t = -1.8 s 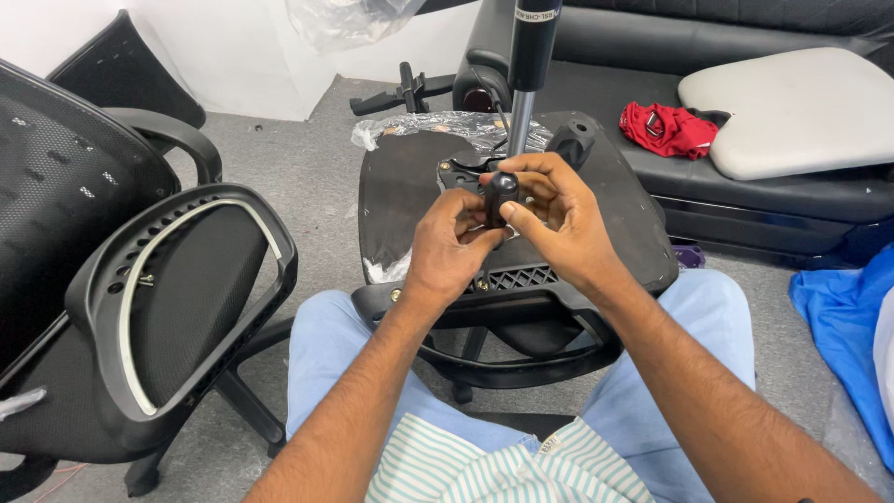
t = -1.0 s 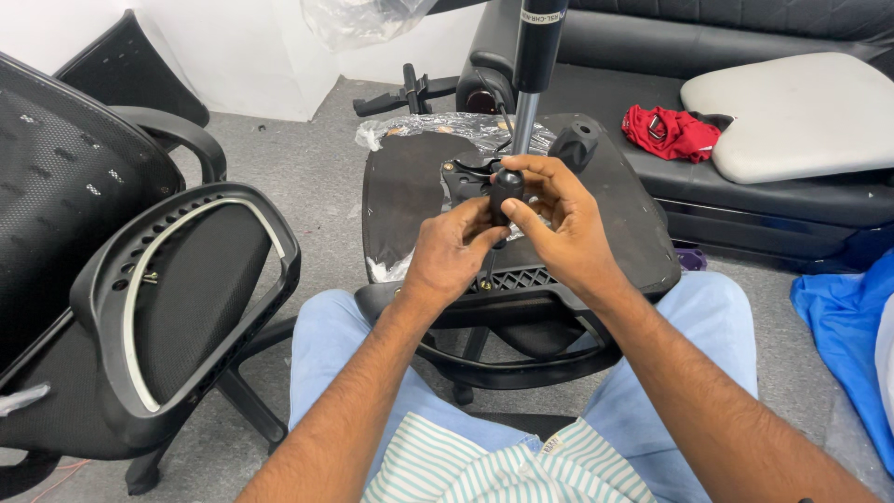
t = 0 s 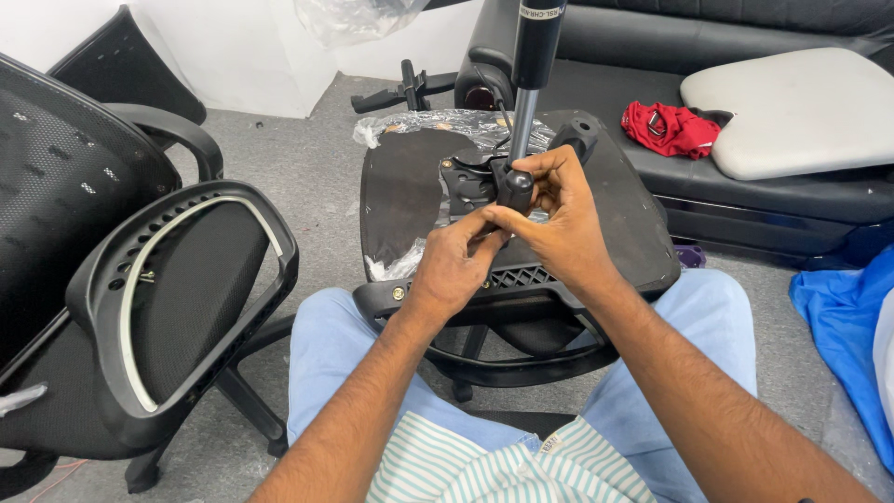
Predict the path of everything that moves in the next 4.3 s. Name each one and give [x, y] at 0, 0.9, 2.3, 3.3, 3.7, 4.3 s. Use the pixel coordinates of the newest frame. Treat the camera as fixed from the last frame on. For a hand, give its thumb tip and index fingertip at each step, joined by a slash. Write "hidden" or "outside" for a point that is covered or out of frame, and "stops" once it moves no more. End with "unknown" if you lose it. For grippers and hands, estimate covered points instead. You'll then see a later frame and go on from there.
right hand: [489, 210]/[518, 169] [489, 214]/[523, 173] [502, 209]/[510, 167] [494, 206]/[526, 172] [518, 211]/[502, 155] [519, 211]/[501, 161]

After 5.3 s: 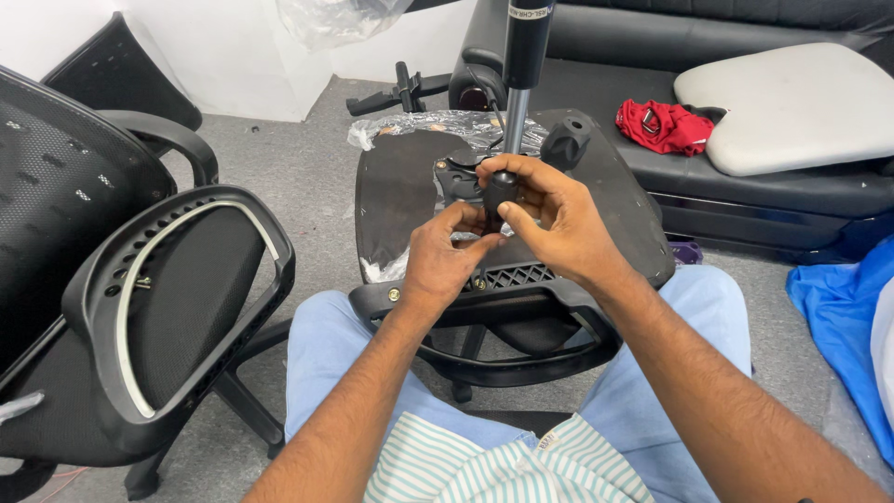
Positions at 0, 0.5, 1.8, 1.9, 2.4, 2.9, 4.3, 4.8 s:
right hand: [503, 211]/[488, 165] [487, 217]/[512, 177] [503, 211]/[488, 156] [502, 211]/[487, 156] [510, 211]/[487, 157] [504, 209]/[488, 163] [484, 206]/[493, 165] [488, 209]/[505, 170]

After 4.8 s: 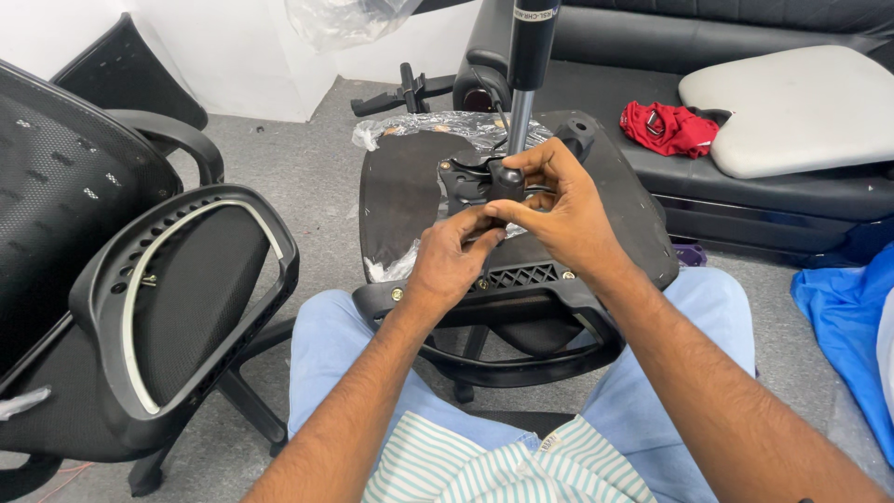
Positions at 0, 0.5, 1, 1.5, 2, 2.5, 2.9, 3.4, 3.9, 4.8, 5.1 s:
right hand: [492, 208]/[510, 169] [502, 205]/[499, 162] [491, 211]/[507, 169] [494, 206]/[496, 162] [491, 206]/[507, 166] [503, 201]/[492, 154] [504, 204]/[500, 160] [501, 202]/[504, 163] [508, 201]/[503, 157] [503, 210]/[495, 157] [497, 209]/[496, 164]

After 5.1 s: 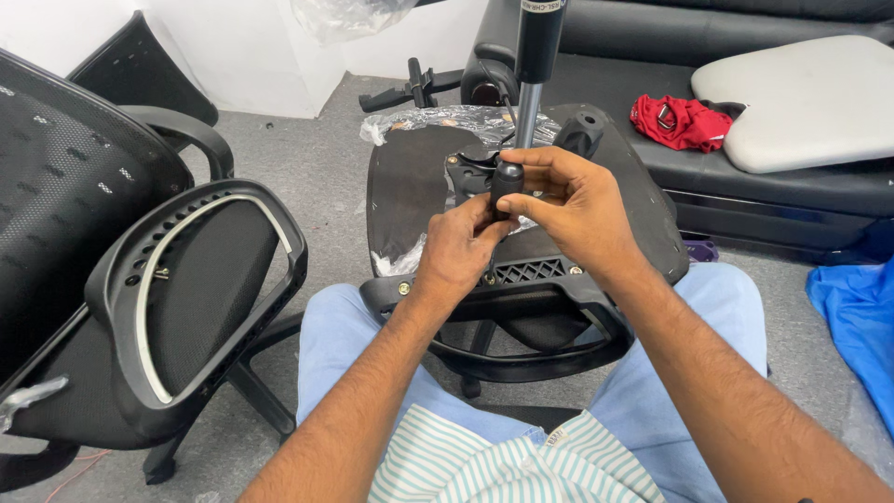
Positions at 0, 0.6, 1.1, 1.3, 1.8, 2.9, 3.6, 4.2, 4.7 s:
black-handled screwdriver: [506, 187] [502, 192] [500, 189] [500, 187] [500, 186] [498, 187] [501, 185] [503, 188] [550, 221]
left hand: [515, 222]/[511, 210] [517, 224]/[503, 200] [512, 217]/[506, 202] [515, 215]/[504, 206] [513, 214]/[503, 199] [514, 218]/[504, 203] [515, 216]/[512, 203] [513, 225]/[511, 217] [409, 248]/[391, 230]
right hand: [505, 203]/[504, 158] [506, 200]/[495, 157] [501, 199]/[492, 157] [502, 201]/[492, 149] [499, 198]/[492, 153] [501, 205]/[491, 151] [501, 203]/[495, 157] [502, 205]/[498, 157] [527, 217]/[531, 215]

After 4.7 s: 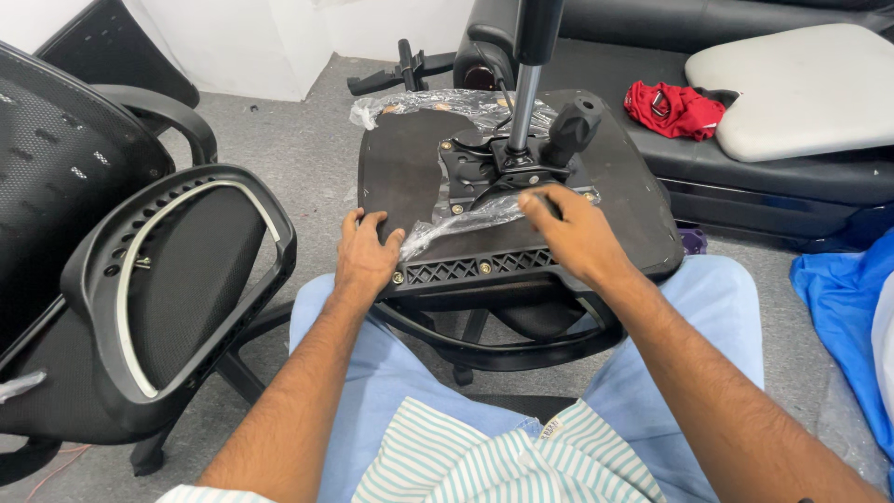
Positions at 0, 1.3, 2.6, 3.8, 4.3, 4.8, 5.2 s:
black-handled screwdriver: [546, 205] [564, 225] [523, 232] [562, 226] [585, 230] [574, 232] [575, 233]
black chair seat with gas cylinder: [510, 184] [483, 164] [495, 177] [520, 180] [524, 187] stops
left hand: [401, 233]/[381, 214] [507, 266]/[491, 268] [395, 224]/[358, 195] [431, 241]/[383, 224] [458, 280]/[398, 264] [441, 250]/[392, 242] [448, 255]/[395, 243]
right hand: [524, 201]/[527, 198] [532, 239]/[586, 216] [503, 253]/[519, 222] [546, 257]/[552, 217] [579, 270]/[573, 226] [553, 265]/[569, 222] [558, 264]/[570, 222]

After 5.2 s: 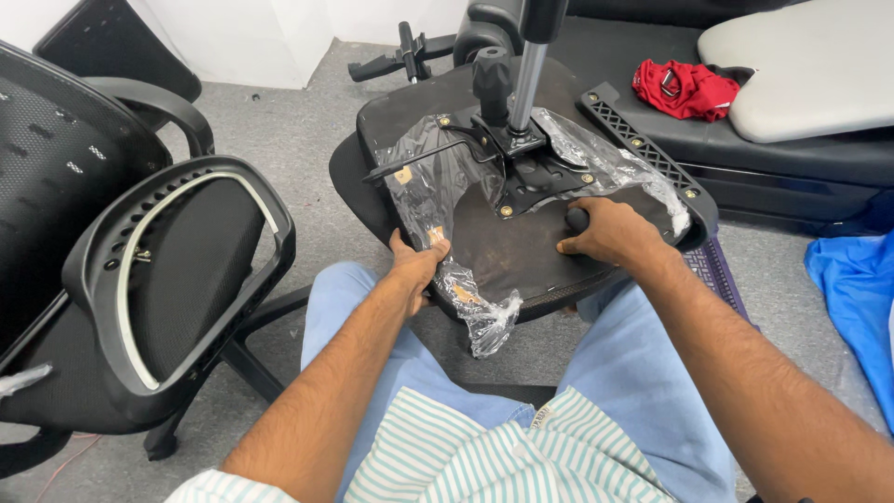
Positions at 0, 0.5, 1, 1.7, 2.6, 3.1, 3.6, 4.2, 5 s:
black-handled screwdriver: [577, 218] [501, 233] [494, 228] [493, 223] [494, 211] [495, 212] [519, 206] [494, 239] [496, 238]
small brass bolt: hidden hidden [144, 266] [154, 276] [340, 211] [458, 231] hidden hidden hidden
left hand: [447, 243]/[394, 232] [379, 216]/[363, 226] [197, 279]/[159, 261] [199, 286]/[183, 298] [335, 219]/[341, 212] [459, 237]/[458, 230] [449, 285]/[460, 254] [481, 229]/[479, 209] [294, 252]/[286, 235]
right hand: [559, 251]/[572, 207] [483, 253]/[497, 226] [491, 247]/[486, 219] [487, 242]/[483, 216] [479, 231]/[489, 219] [466, 231]/[470, 229] [502, 222]/[499, 218] [478, 263]/[481, 249] [490, 251]/[486, 238]

